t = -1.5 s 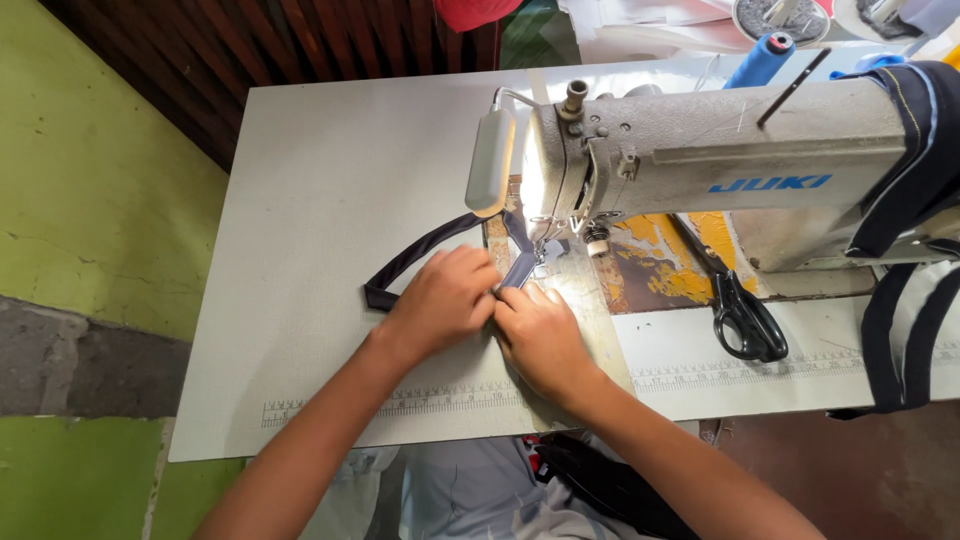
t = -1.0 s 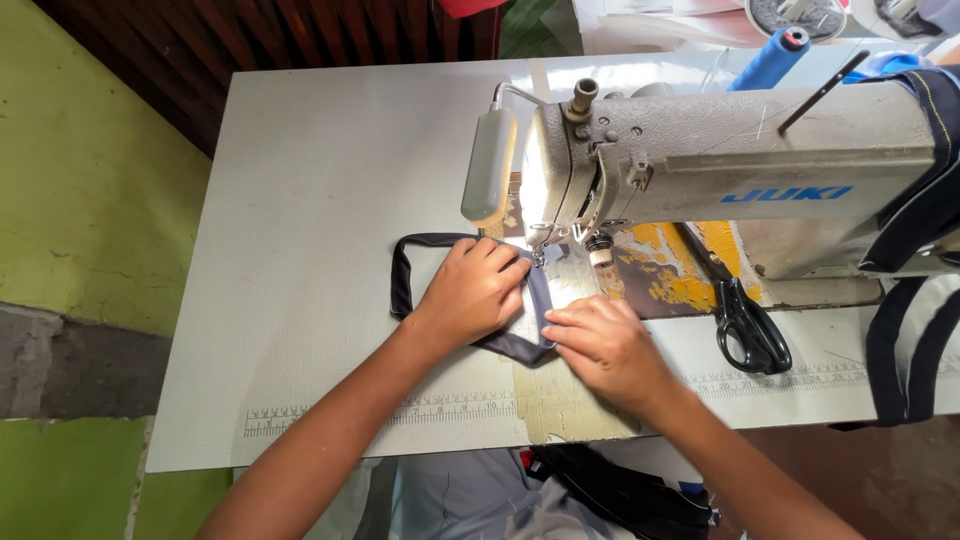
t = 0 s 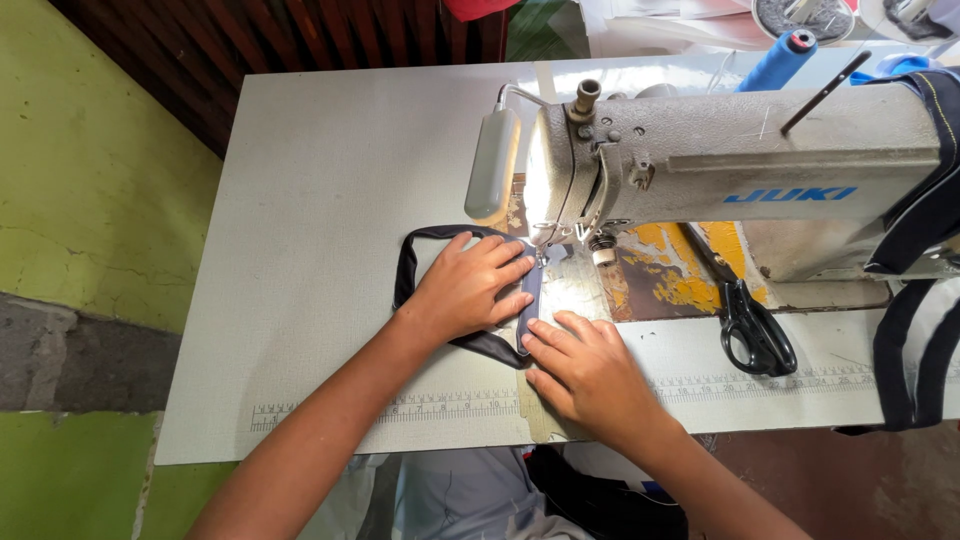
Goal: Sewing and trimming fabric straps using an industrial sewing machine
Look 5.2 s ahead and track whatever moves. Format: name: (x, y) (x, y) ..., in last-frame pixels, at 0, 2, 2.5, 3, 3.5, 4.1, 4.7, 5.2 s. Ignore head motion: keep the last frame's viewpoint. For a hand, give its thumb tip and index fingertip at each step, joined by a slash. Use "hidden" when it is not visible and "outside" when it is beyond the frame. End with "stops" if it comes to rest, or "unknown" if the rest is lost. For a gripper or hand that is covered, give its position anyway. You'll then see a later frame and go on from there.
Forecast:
black tailor scissors: (737, 301) (737, 301) (722, 315) (616, 443) (495, 459) (503, 453) (529, 484) (481, 467)
dark fabric strap loop: (458, 293) (395, 267) (406, 396) (406, 400) (398, 407) (398, 405) (345, 421) (341, 411)
left hand: (530, 297)/(530, 261) (435, 259)/(430, 221) (456, 374)/(455, 337) (463, 382)/(451, 343) (469, 394)/(447, 350) (468, 395)/(448, 348) (420, 442)/(433, 392) (415, 422)/(409, 401)

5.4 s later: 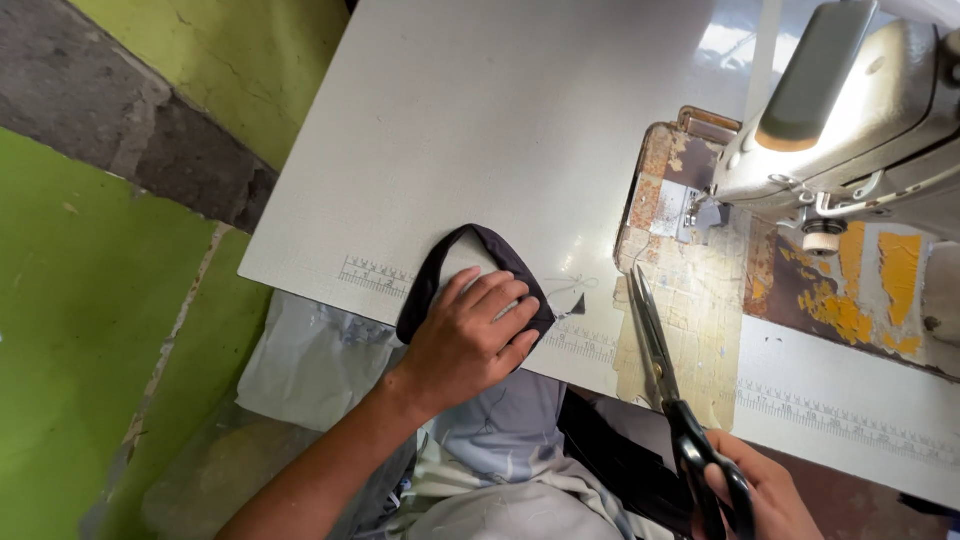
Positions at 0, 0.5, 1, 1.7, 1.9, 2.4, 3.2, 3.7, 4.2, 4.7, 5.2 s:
black tailor scissors: (675, 409) (613, 445) (599, 427) (647, 463) (742, 489) (895, 432) (915, 314) (949, 345) stops
dark fabric strap loop: (465, 293) (464, 289) (462, 290) (479, 285) (463, 260) (463, 260) (465, 266) outside (748, 484) (728, 466) (705, 465)
left hand: (535, 329)/(535, 305) (539, 328)/(540, 304) (539, 331)/(538, 304) (519, 236)/(521, 215) (567, 233)/(583, 217) (679, 485)/(704, 458) (516, 252)/(498, 245) (711, 512)/(714, 521) (722, 447)/(716, 461) (721, 428)/(712, 426) (714, 460)/(707, 446)
right hand: (701, 464)/(689, 484) (651, 518)/(665, 523) (617, 496)/(632, 498) outside outside (880, 466)/(860, 489) (881, 373)/(926, 346) (792, 524)/(690, 460) (738, 479)/(718, 479) (715, 463)/(701, 459) (695, 460)/(687, 445)

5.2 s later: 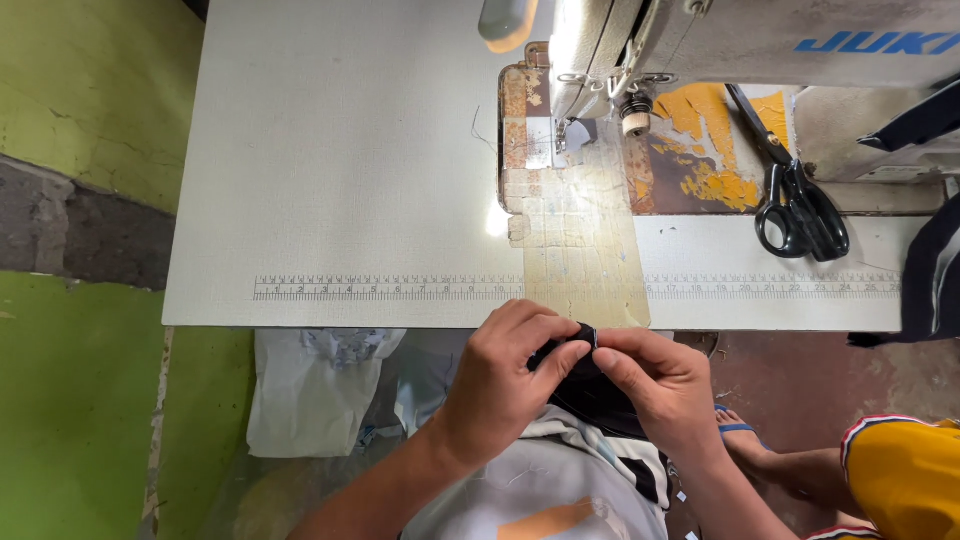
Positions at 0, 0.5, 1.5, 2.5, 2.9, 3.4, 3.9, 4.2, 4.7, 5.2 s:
dark fabric strap loop: (573, 348) (563, 355) (554, 355) (490, 339) (584, 332) (484, 315) (463, 323) (466, 327) (472, 314) (470, 309)
left hand: (585, 342)/(577, 333) (572, 348)/(570, 347) (569, 354)/(562, 341) (328, 214)/(334, 207) (357, 252)/(367, 245) (322, 229)/(322, 224) (299, 230)/(303, 230) (285, 229)/(296, 232) (288, 228)/(297, 231) (296, 231)/(305, 236)
right hand: (600, 355)/(595, 344) (590, 353)/(588, 350) (585, 357)/(586, 351) (629, 474)/(672, 483) (791, 370)/(802, 356) (638, 431)/(635, 428) (618, 429)/(621, 422) (620, 422)/(634, 424) (625, 395)/(650, 402) (615, 387)/(641, 403)

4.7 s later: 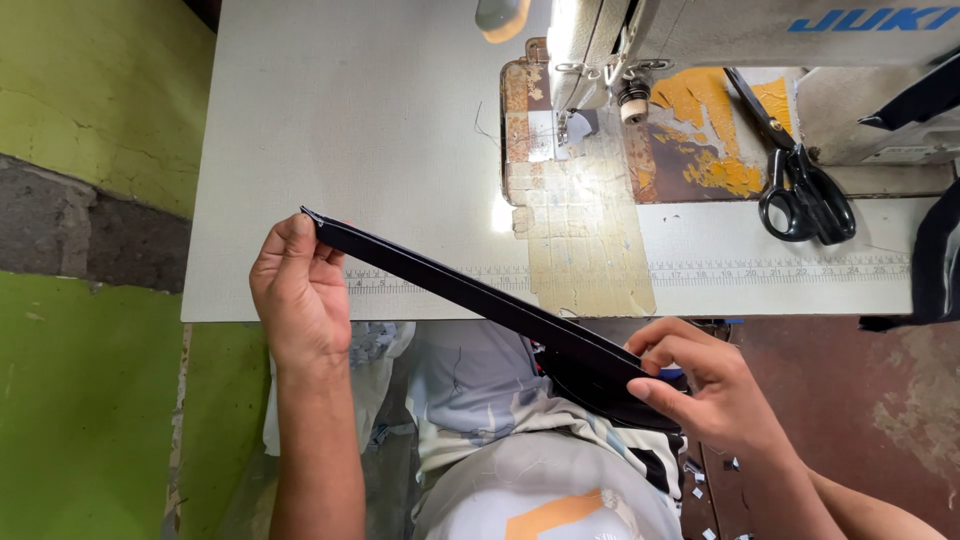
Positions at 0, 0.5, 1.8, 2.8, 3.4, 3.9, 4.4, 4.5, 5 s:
black tailor scissors: (792, 160) (792, 160) (792, 160) (792, 160) (792, 160) (792, 160) (801, 169) (808, 177) (704, 405)
dark fabric strap loop: (480, 300) (477, 297) (492, 298) (506, 266) (499, 262) (507, 257) (504, 256) stops
left hand: (300, 222)/(310, 225) (309, 226)/(317, 231) (317, 230)/(322, 229) (374, 212)/(369, 224) (630, 309)/(614, 314) (632, 312)/(622, 310) (626, 285)/(621, 294) (621, 280)/(618, 289) (615, 275)/(615, 285)
right hand: (633, 379)/(659, 386) (623, 373)/(650, 388) (636, 364)/(641, 364) (633, 308)/(632, 324) (640, 315)/(637, 330) (679, 292)/(676, 290) (798, 220)/(827, 192) (805, 233)/(835, 220) (695, 469)/(735, 458)

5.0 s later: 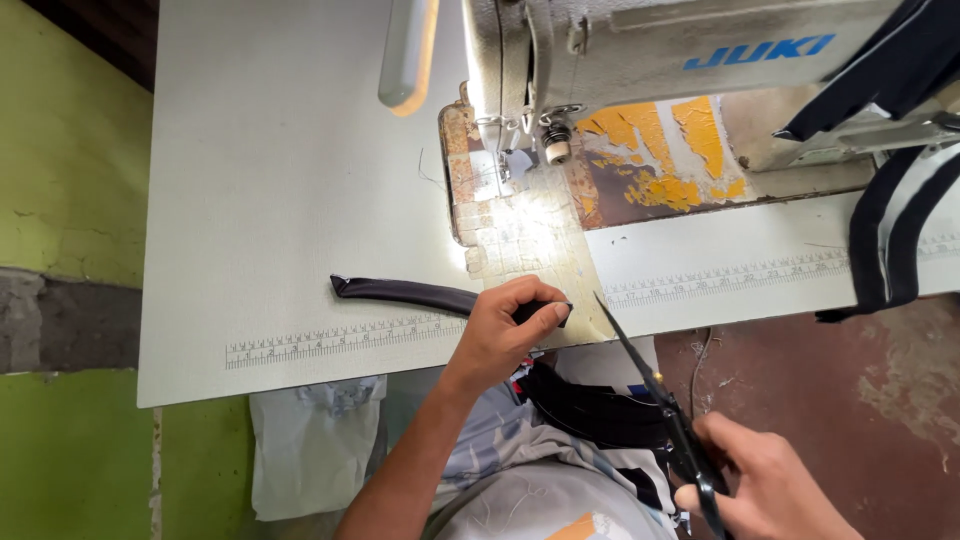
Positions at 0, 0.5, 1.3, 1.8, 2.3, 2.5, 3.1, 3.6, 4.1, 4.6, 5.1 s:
black tailor scissors: (674, 420) (653, 412) (653, 415) (655, 412) (747, 214) stops
dark fabric strap loop: (447, 299) (447, 298) (448, 298) (451, 298) (605, 323) (816, 317) outside hidden hidden hidden hidden
dark fabric strap with white edge: hidden hidden hidden hidden hidden hidden hidden hidden (623, 420) (628, 409) (658, 421)
left hand: (564, 307)/(566, 316) (565, 308)/(563, 317) (563, 309)/(562, 319) (566, 306)/(563, 316) (645, 328)/(664, 327) (856, 313)/(887, 316) outside (593, 340)/(620, 330) (596, 432)/(600, 428) (619, 403)/(621, 400) (611, 423)/(613, 427)
right hand: (674, 487)/(711, 470) (644, 477)/(686, 448) (645, 476)/(690, 451) (657, 465)/(688, 438) (784, 268)/(793, 227) (814, 296)/(778, 227) (959, 142)/(917, 132) (754, 408)/(746, 396) (656, 429)/(653, 421) (631, 406)/(633, 400) (708, 425)/(719, 435)

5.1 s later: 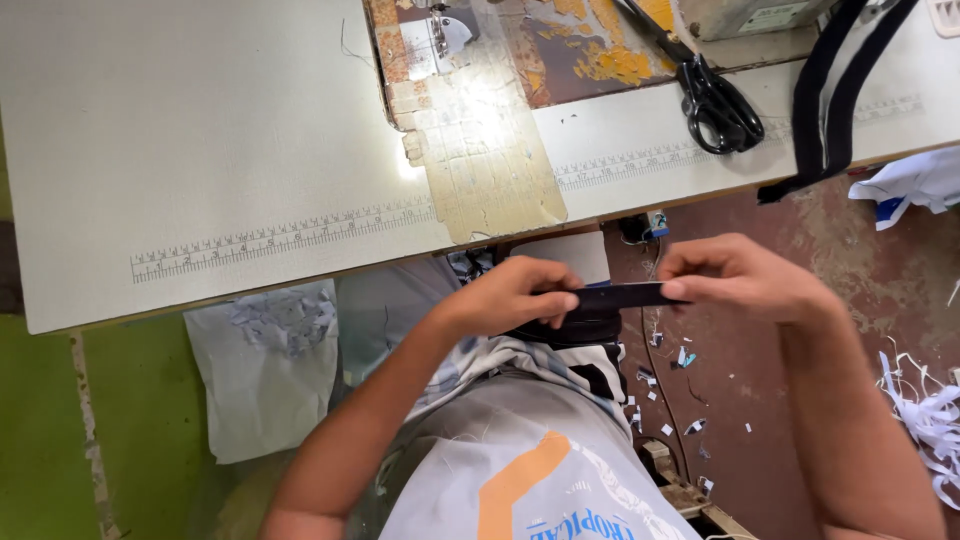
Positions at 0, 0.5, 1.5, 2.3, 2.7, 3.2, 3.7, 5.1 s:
black tailor scissors: (701, 81) (701, 81) (707, 82) (596, 367) (589, 360) (736, 216) hidden (663, 33)
dark fabric strap with white edge: (618, 295) (578, 283) (466, 280) (468, 284) (466, 287) (465, 291) (440, 294) (379, 307)
left hand: (572, 301)/(575, 308) (346, 350)/(379, 315) (457, 317)/(478, 253) (458, 318)/(486, 251) (456, 321)/(485, 255) (405, 310)/(427, 300) (332, 342)/(354, 313) (162, 346)/(164, 340)

